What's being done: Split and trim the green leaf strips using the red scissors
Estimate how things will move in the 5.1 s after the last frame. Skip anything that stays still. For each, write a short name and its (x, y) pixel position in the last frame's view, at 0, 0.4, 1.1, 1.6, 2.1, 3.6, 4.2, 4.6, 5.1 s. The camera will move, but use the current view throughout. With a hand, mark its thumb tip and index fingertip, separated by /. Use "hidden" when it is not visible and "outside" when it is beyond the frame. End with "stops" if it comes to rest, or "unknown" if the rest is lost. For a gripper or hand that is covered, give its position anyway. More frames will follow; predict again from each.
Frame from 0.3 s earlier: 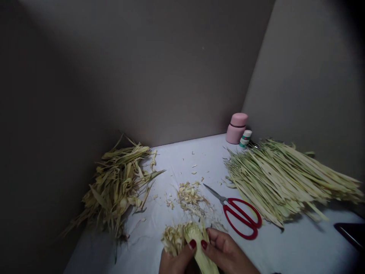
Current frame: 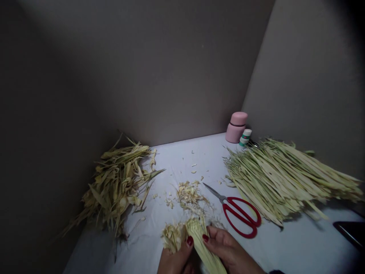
bunch of pale green husk strips: (189, 245) (189, 246) (190, 246) (188, 248) (190, 248) (189, 249) (187, 248) (184, 247) (181, 247)
left hand: (189, 236)/(194, 250) (194, 237)/(197, 243) (196, 238)/(199, 237) (193, 234)/(197, 246) (198, 238)/(200, 249) (194, 237)/(202, 240) (193, 233)/(198, 251) (192, 231)/(193, 238) (185, 228)/(189, 247)
right hand: (203, 238)/(196, 231) (204, 229)/(197, 227) (202, 247)/(193, 237) (204, 248)/(194, 228) (204, 246)/(196, 237) (203, 244)/(202, 242) (198, 247)/(199, 253) (202, 238)/(205, 250) (207, 230)/(208, 236)

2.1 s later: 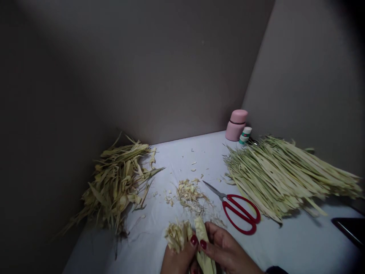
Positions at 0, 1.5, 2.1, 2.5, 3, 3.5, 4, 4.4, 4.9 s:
bunch of pale green husk strips: (189, 245) (189, 246) (186, 245) (184, 244) (181, 244) (182, 243) (184, 246) (172, 246) (184, 245)
left hand: (198, 235)/(200, 246) (194, 234)/(201, 237) (193, 230)/(197, 247) (191, 229)/(193, 235) (185, 226)/(189, 244) (194, 232)/(195, 236) (192, 231)/(196, 246) (184, 232)/(185, 262) (193, 234)/(196, 261)
right hand: (203, 243)/(195, 234) (203, 241)/(201, 239) (198, 244)/(199, 250) (202, 235)/(204, 247) (207, 227)/(208, 233) (194, 248)/(199, 256) (202, 235)/(201, 238) (203, 230)/(202, 230) (205, 237)/(198, 232)

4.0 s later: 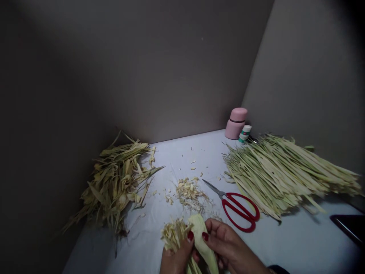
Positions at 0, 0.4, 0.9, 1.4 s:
bunch of pale green husk strips: (184, 244) (172, 244) (184, 242) (183, 244)
left hand: (192, 229)/(196, 244) (184, 230)/(185, 259) (192, 232)/(196, 258) unknown
right hand: (202, 233)/(201, 236) (203, 228)/(202, 228) (205, 235)/(198, 230) (200, 237)/(205, 244)

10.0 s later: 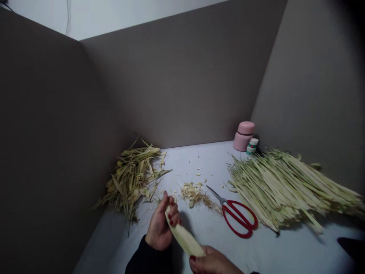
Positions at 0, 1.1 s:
left hand: (165, 193)/(170, 204) (176, 208)/(178, 221)

